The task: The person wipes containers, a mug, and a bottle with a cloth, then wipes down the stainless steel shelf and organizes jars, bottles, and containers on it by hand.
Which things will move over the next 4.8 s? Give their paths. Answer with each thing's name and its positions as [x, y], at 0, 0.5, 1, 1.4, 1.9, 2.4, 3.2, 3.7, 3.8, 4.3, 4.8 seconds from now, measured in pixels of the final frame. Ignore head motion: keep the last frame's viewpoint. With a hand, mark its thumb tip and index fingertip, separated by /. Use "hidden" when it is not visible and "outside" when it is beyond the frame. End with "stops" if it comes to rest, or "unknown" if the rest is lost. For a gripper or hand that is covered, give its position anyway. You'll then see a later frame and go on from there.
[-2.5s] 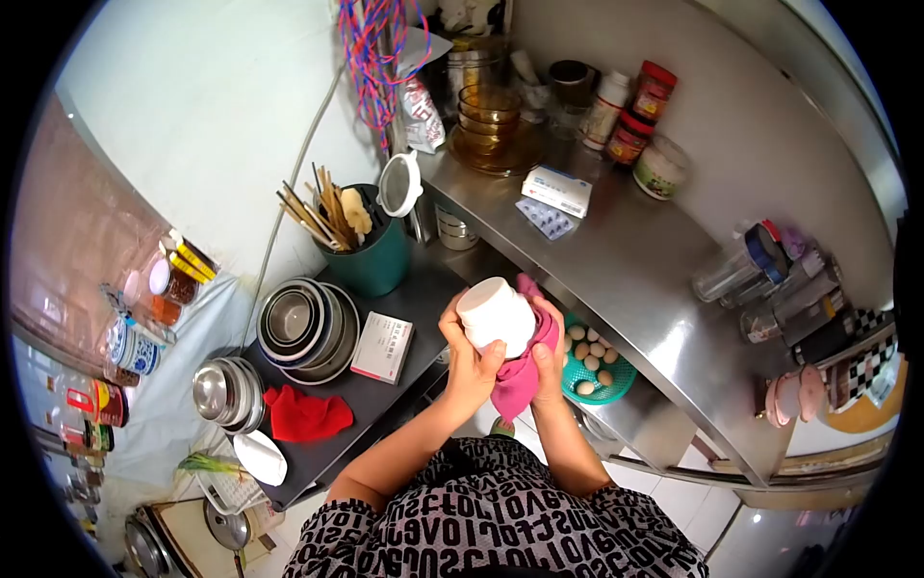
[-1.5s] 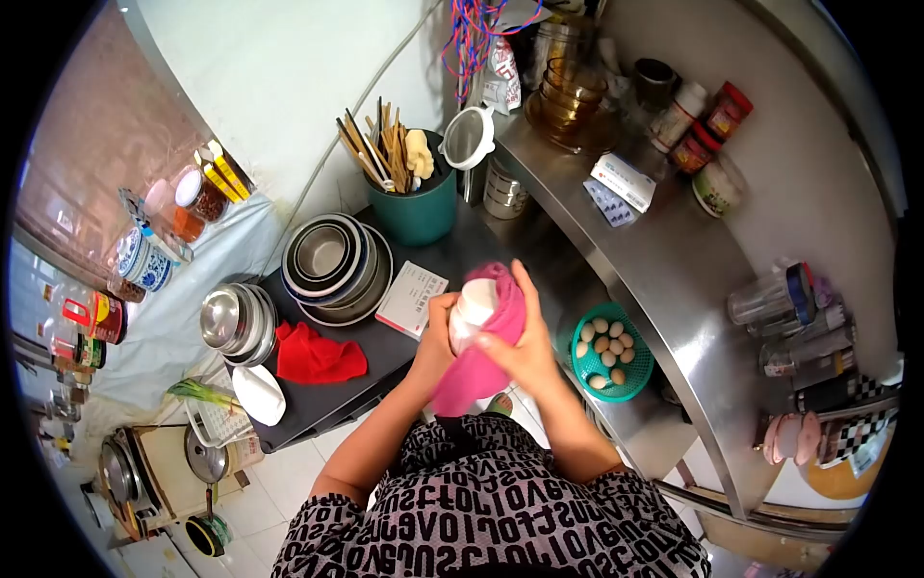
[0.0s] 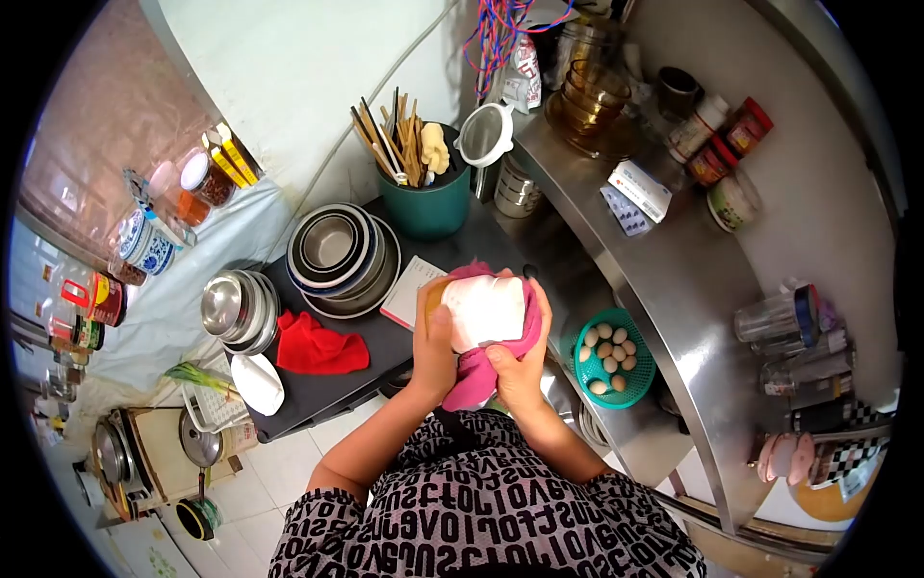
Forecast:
white plastic bottle: [479, 312] [461, 322] [489, 314] [598, 334] [713, 347] [753, 383] stops
pink cloth: [488, 361] [496, 367] [495, 362] [635, 361] [693, 392] [734, 391] [711, 397] [711, 390] [733, 379] [672, 275] [676, 330]
glass jar with white contents and green label: [733, 202] [733, 202] [733, 202] [733, 202] [733, 202] [733, 202] [733, 219] [694, 286] [688, 286] [688, 281] [688, 277]
left hand: [435, 295]/[464, 281] [475, 338]/[453, 279] [435, 303]/[478, 294] [571, 401]/[560, 296] [686, 380]/[722, 314] [738, 383]/[752, 352] [733, 231]/[752, 205] [687, 331]/[717, 252] [687, 324]/[695, 234] [688, 310]/[698, 257] [678, 300]/[683, 236]
right hand: [490, 353]/[522, 278] [481, 330]/[482, 294] [501, 359]/[544, 279] [653, 364]/[661, 309] [734, 373]/[718, 359] [756, 379]/[767, 373] [720, 387]/[733, 379] [739, 383]/[735, 374] [767, 383]/[761, 367] [692, 238]/[703, 220] [694, 327]/[720, 307]

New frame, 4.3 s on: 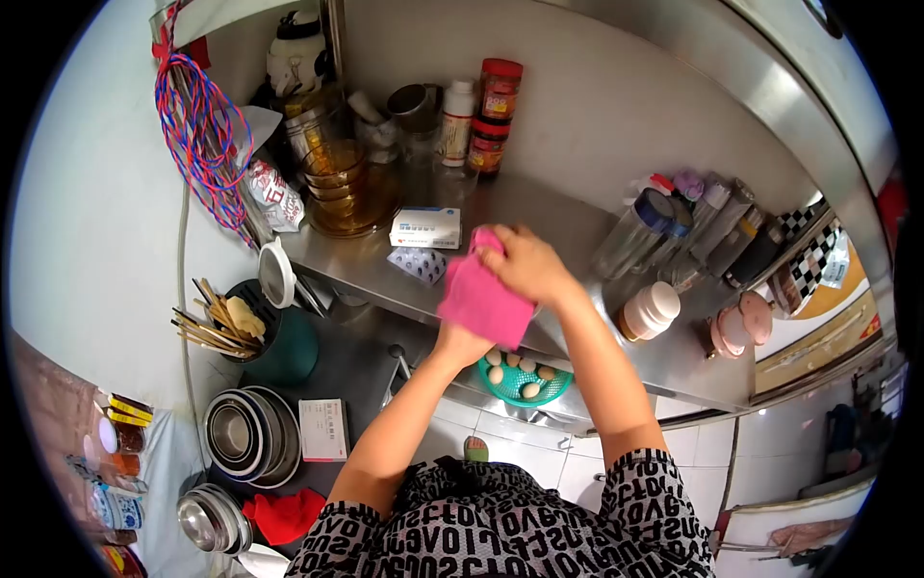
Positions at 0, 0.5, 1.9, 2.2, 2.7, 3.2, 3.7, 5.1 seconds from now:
pink cloth: [485, 296] [516, 344] [546, 302] [525, 330] [531, 316] [522, 329] [526, 316] [526, 322]
left hand: [520, 315]/[498, 263] [510, 308]/[473, 253] [514, 318]/[481, 244] [471, 285]/[460, 251] [503, 271]/[495, 246] [498, 266]/[493, 250] [512, 260]/[518, 243] [538, 253]/[537, 245]
right hand: [479, 253]/[486, 222] [530, 332]/[550, 290] [534, 236]/[514, 248] [550, 299]/[543, 284] [518, 247]/[509, 240] [520, 336]/[544, 312] [547, 265]/[539, 254] [549, 289]/[558, 267]

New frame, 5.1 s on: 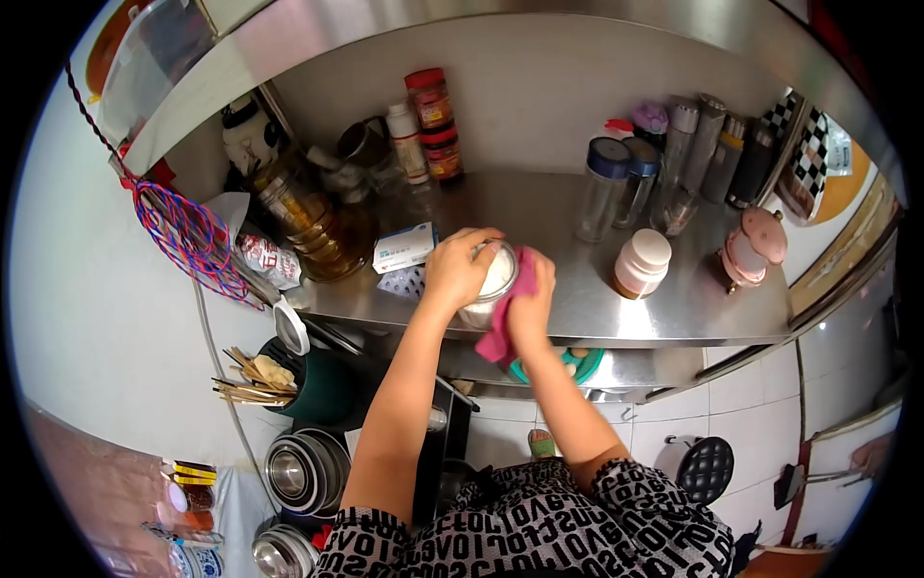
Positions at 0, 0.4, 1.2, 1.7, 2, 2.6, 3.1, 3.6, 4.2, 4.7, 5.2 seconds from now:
pink cloth: [507, 311] [516, 293] [521, 299] [511, 310] [507, 306] [499, 310] [522, 291] [518, 303] [518, 299] [509, 326] [514, 304]
right hand: [520, 273]/[524, 249] [516, 258]/[515, 240] [514, 255]/[503, 247] [489, 328]/[520, 285] [514, 275]/[519, 241] [492, 324]/[510, 287] [507, 241]/[493, 247] [524, 293]/[521, 265] [526, 275]/[519, 255] [518, 317]/[514, 311] [516, 303]/[519, 284]

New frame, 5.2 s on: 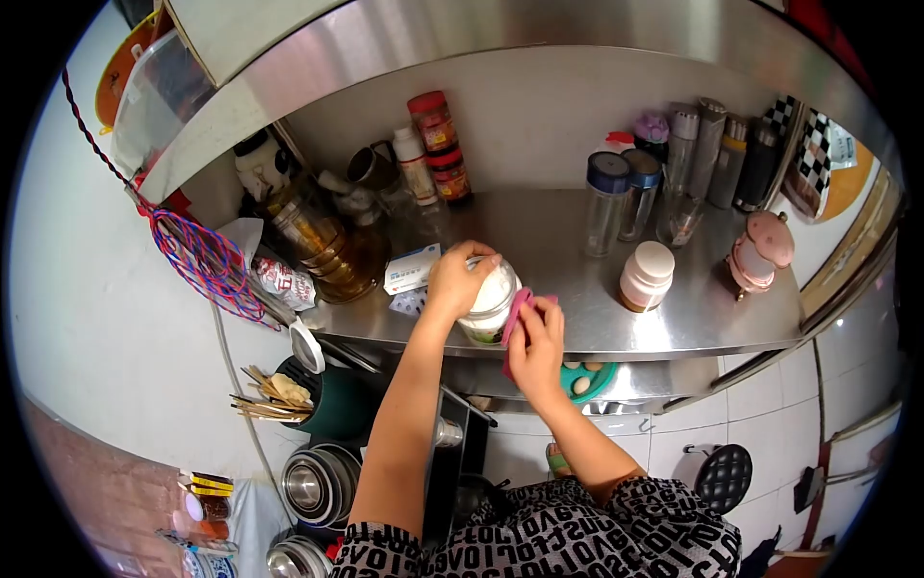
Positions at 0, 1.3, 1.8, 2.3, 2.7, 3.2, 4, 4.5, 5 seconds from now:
pink cloth: [518, 322] [532, 345] [534, 340] [537, 345] [431, 353] [429, 368] [430, 398] [431, 413] [423, 445]
glass jar with white contents and green label: [489, 302] [543, 226] stops
red-lidded sauce jar: [432, 121] [432, 121] [436, 167] [443, 238] hidden hidden [377, 410] [385, 419] [384, 436]
left hand: [497, 258]/[487, 256] [512, 211]/[491, 201] [448, 124]/[419, 113] [476, 258]/[401, 211] [466, 360]/[432, 320] [455, 397]/[426, 362] [382, 423]/[366, 390] [358, 421]/[373, 401] [396, 441]/[367, 418]
right hand: [521, 321]/[523, 302] [537, 330]/[535, 316] [533, 336]/[532, 318] [550, 326]/[547, 313] [434, 367]/[429, 322] [407, 391]/[415, 356] [429, 429]/[430, 376] [449, 379]/[424, 375] [395, 411]/[387, 405]

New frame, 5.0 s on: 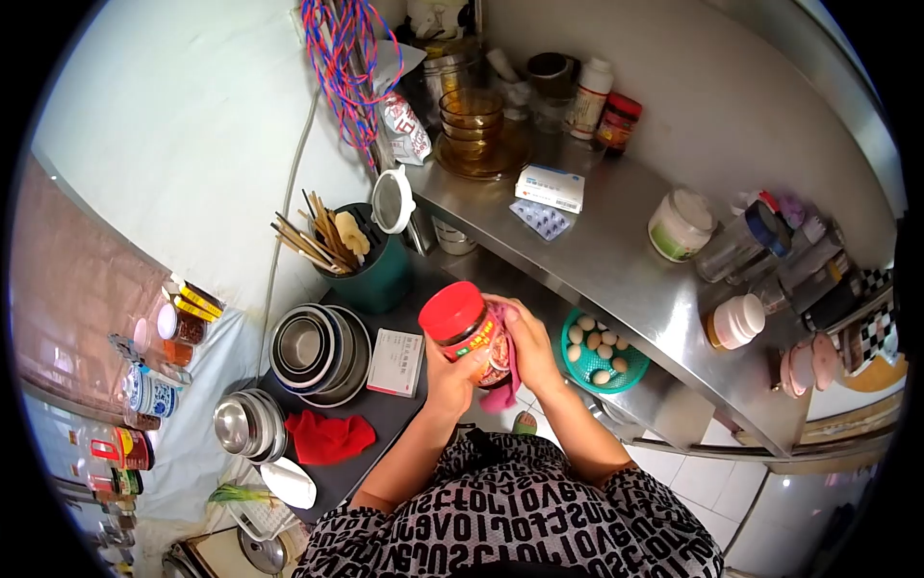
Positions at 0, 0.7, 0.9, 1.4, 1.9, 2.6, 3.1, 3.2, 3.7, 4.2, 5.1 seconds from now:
pink cloth: [502, 364] [501, 396] [499, 388] [509, 339] [514, 347] [569, 355] [649, 325] [654, 323] [651, 323] [645, 326] [565, 315]
red-lidded sauce jar: [466, 335] [469, 340] [473, 336] [485, 371] [498, 366] [484, 203] [498, 181] stops
red-lidded sauce jar: [616, 123] [616, 123] [616, 123] [616, 123] [616, 123] [616, 123] [616, 123] [616, 123] [629, 116] [639, 130] hidden
left hand: [483, 347]/[454, 307] [470, 348]/[451, 296] [474, 348]/[437, 297] [509, 415]/[506, 338] [515, 403]/[485, 332] [518, 219]/[461, 181] [504, 192]/[448, 171] [533, 200]/[495, 183] [642, 127]/[631, 91] [644, 145]/[650, 116] [574, 330]/[585, 282]
right hand: [498, 316]/[481, 304] [511, 318]/[479, 313] [519, 325]/[501, 304] [499, 387]/[490, 355] [542, 325]/[498, 307] [589, 324]/[572, 336] [673, 299]/[657, 309] [677, 299]/[660, 302] [671, 308]/[655, 304] [664, 317]/[649, 305] [558, 313]/[579, 271]

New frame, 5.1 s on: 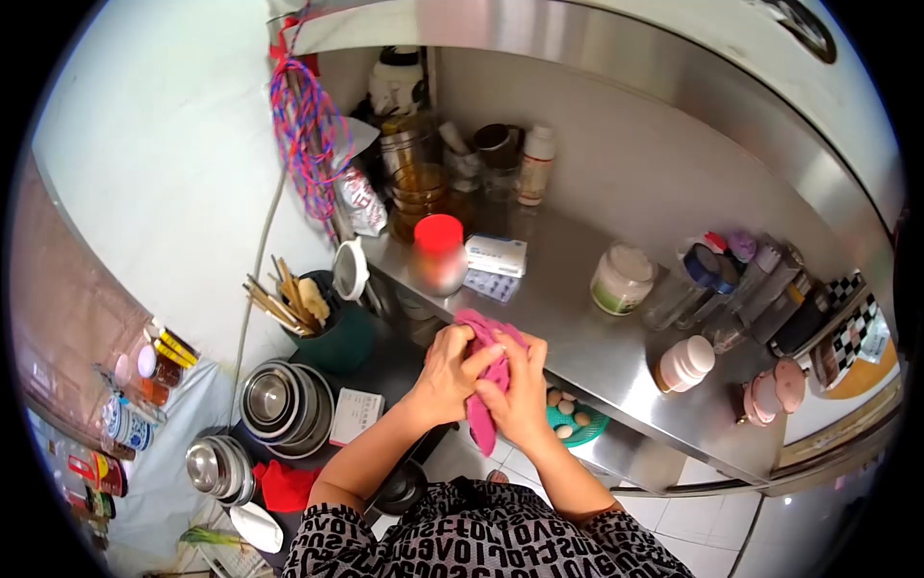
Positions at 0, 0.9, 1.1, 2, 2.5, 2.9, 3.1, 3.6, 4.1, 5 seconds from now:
pink cloth: [487, 373] [430, 405] [434, 467] [445, 481] [404, 418] [406, 382] [398, 388] [429, 424] [422, 400] [387, 384]
red-lidded sauce jar: hidden [390, 395] [411, 406] [433, 422] [417, 422] [404, 421] [378, 414] [393, 413] [368, 389] [362, 396]
left hand: [502, 387]/[498, 343] [407, 411]/[335, 359] [422, 433]/[350, 366] [454, 453]/[419, 392] [445, 449]/[415, 404] [421, 450]/[375, 407] [404, 433]/[363, 401] [389, 450]/[368, 392] [355, 430]/[336, 383] [355, 417]/[360, 384]
right hand: [479, 371]/[499, 333] [444, 408]/[432, 373] [459, 394]/[412, 396] [454, 378]/[414, 380] [389, 443]/[371, 413] [420, 387]/[400, 379] [396, 430]/[407, 380] [414, 385]/[404, 387] [404, 435]/[425, 396] [374, 427]/[388, 382]

